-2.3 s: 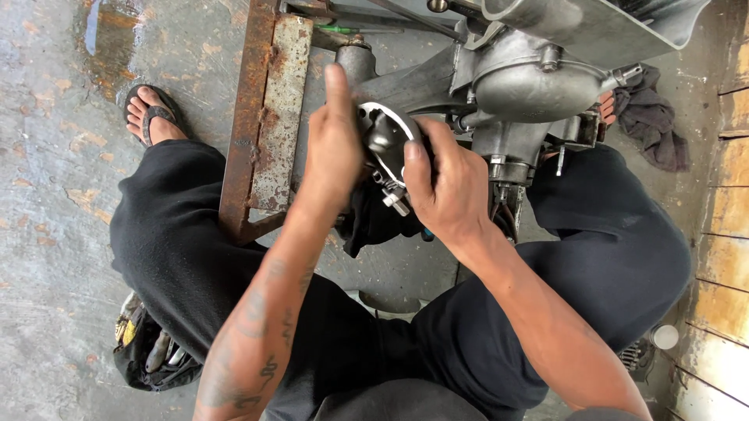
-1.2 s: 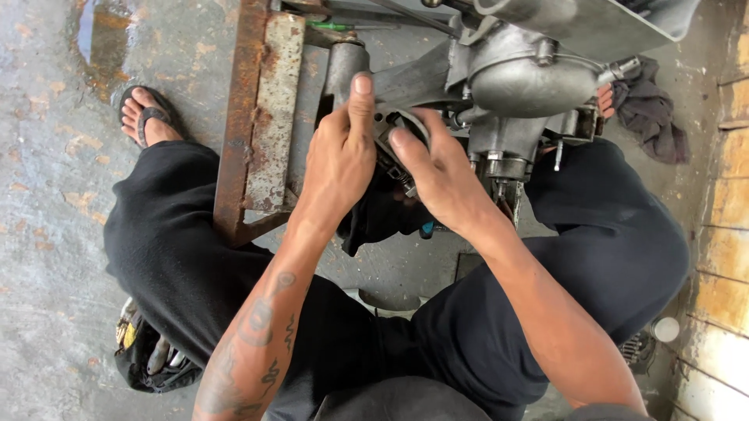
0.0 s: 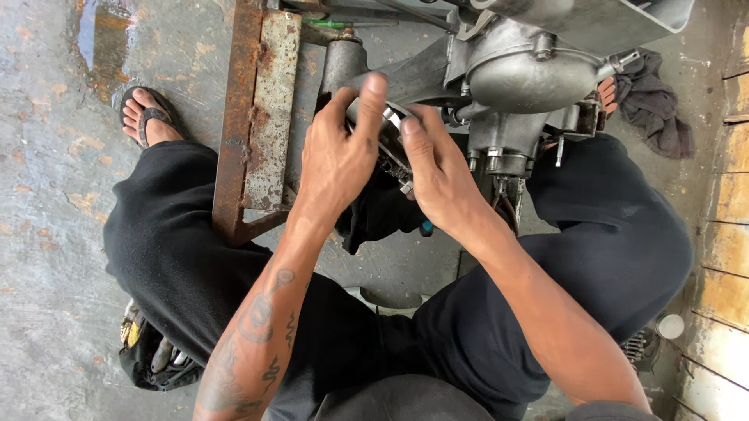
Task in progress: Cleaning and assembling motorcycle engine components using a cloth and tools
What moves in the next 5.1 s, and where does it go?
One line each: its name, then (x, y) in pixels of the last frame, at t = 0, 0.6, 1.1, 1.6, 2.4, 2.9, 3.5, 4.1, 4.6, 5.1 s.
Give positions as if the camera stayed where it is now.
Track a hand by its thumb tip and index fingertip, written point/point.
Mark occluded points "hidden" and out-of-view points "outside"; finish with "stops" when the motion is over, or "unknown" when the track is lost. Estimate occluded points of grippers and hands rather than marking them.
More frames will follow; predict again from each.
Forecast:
metal gear selector housing with spring: (386, 134) (387, 139) (387, 137) (383, 131) (384, 134) (390, 130) (364, 122) (345, 105) (324, 118) (315, 134)
black cloth: (377, 215) (377, 215) (377, 215) (377, 215) (377, 215) (377, 215) (377, 215) (377, 215) (341, 230) (376, 320)
left hand: (377, 80)/(376, 129) (352, 73)/(352, 131) (340, 83)/(369, 121) (316, 75)/(353, 79) (348, 79)/(356, 133) (340, 73)/(382, 104) (353, 66)/(352, 107) (323, 70)/(323, 67) (283, 67)/(289, 63) unknown
right hand: (409, 125)/(387, 121) (417, 119)/(393, 107) (422, 114)/(389, 101) (422, 111)/(394, 95) (404, 128)/(391, 115) (417, 113)/(414, 149) (379, 134)/(366, 131) (412, 161)/(429, 174) (390, 235)/(400, 213) (523, 325)/(564, 313)

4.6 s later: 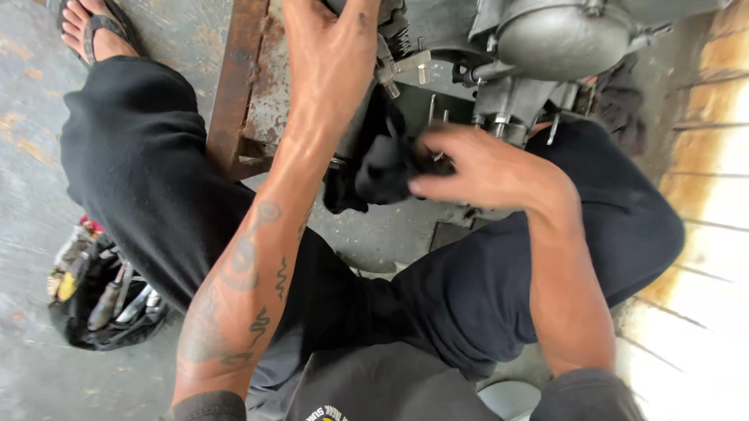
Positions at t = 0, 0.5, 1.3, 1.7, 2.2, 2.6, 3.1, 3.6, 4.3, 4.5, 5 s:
metal gear selector housing with spring: (386, 29) (378, 45) (364, 72) (435, 103) (447, 83) (395, 37) (370, 23) (409, 61) (377, 46) (380, 30) (402, 34)
black cloth: (380, 166) (446, 248) (442, 103) (465, 125) (487, 112) (437, 98) (413, 134) (481, 102) (498, 103) (461, 131) (407, 123)
right hand: (413, 185)/(419, 166) (577, 267)/(624, 255) (527, 59)/(565, 19) (489, 74)/(461, 94) (479, 80)/(470, 90) (425, 91)/(428, 95) (403, 115)/(404, 114) (520, 75)/(504, 77) (591, 90)/(557, 55) (533, 96)/(523, 62) (400, 142)/(406, 81)

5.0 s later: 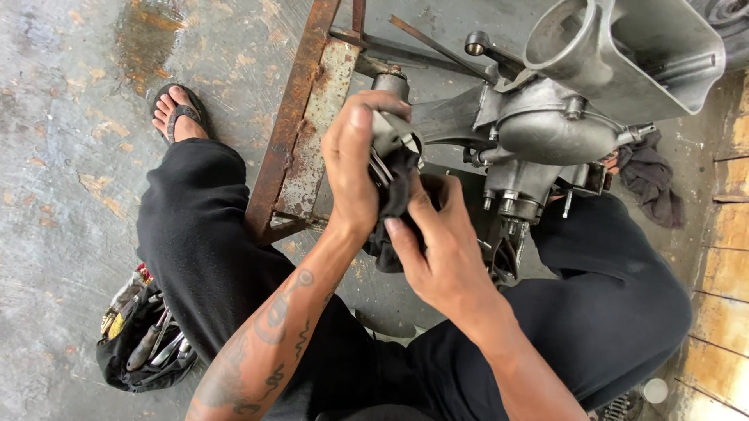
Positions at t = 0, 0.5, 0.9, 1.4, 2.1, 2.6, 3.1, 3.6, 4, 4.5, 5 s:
metal gear selector housing with spring: (392, 146) (414, 170) (354, 120) (365, 128) (395, 140) (377, 123) (388, 137) (370, 130) (338, 191) (366, 194) (403, 179)
black cloth: (392, 216) (400, 264) (412, 241) (437, 209) (410, 238) (408, 215) (433, 218) (420, 239) (384, 285) (374, 281) (374, 281)
Y-shaped socket wrench: (457, 228) (457, 228) (457, 228) (457, 228) (457, 228) (457, 228) (457, 228) (457, 228) (457, 228) (457, 228) (460, 204)
left hand: (358, 108)/(404, 114) (427, 163)/(439, 145) (289, 62)/(364, 75) (318, 78)/(373, 81) (384, 105)/(394, 97) (359, 99)/(362, 89) (386, 100)/(374, 84) (353, 91)/(353, 82) (314, 158)/(313, 161) (350, 163)/(348, 168) (397, 148)/(396, 147)
right hand: (396, 223)/(402, 174) (407, 225)/(402, 213) (439, 210)/(430, 190) (453, 188)/(484, 143) (441, 216)/(429, 202) (401, 205)/(429, 178) (487, 169)/(480, 156) (470, 205)/(458, 195) (383, 270)/(380, 275) (449, 248)/(446, 252) (473, 241)/(458, 216)

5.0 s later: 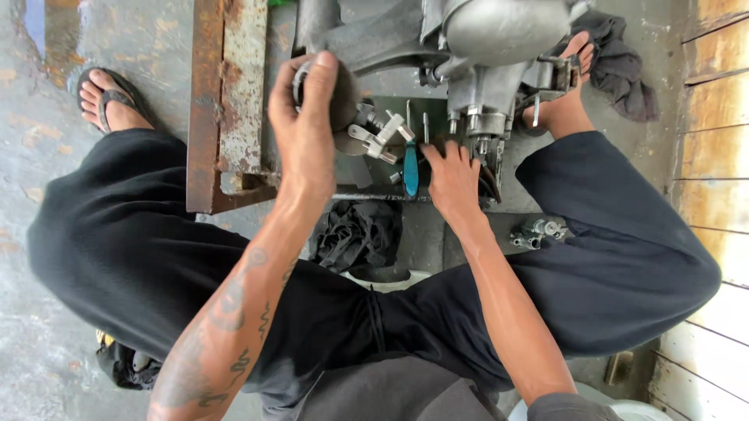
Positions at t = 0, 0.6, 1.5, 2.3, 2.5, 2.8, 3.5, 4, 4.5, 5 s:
metal gear selector housing with spring: (342, 103) (329, 72) (309, 57) (269, 46) (268, 41) (288, 49) (266, 43) (244, 42) (243, 41) (260, 48)
Y-shaped socket wrench: (426, 134) (462, 180) (497, 102) (422, 81) (410, 84) (415, 94) (413, 132) (398, 117) (403, 119) (408, 130)
teal-handled screwdriver: (411, 159) (405, 182) (407, 218) stops
left hand: (322, 64)/(328, 70) (308, 27)/(317, 35) (272, 12)/(282, 18) outside/(247, 12) outside/(244, 11) outside/(258, 18) outside/(244, 20) outside/(223, 15) outside/(219, 15) outside/(252, 21)
right hand: (446, 171)/(426, 148) (476, 201)/(458, 176) (485, 112)/(463, 95) (388, 77)/(379, 56) (384, 82)/(375, 53) (388, 84)/(378, 58) (385, 108)/(376, 91) (373, 111)/(364, 78) (370, 120)/(360, 93) (372, 121)/(360, 103)

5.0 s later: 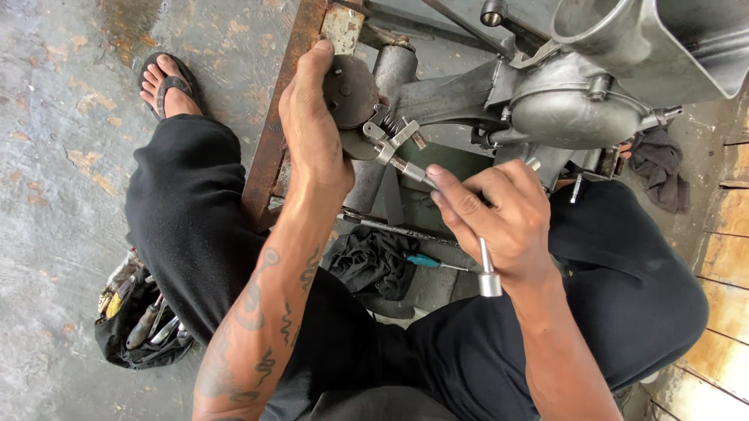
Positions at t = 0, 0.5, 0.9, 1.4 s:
metal gear selector housing with spring: (355, 103) (358, 104) (367, 110) (374, 113)
Y-shaped socket wrench: (477, 210) (472, 211) (466, 209) (477, 226)
left hand: (324, 49)/(354, 77) (336, 49)/(342, 76) (340, 64)/(352, 89) (341, 65)/(357, 99)
right hand: (438, 186)/(433, 170) (429, 194)/(426, 165) (428, 192)/(419, 165) (443, 189)/(426, 197)

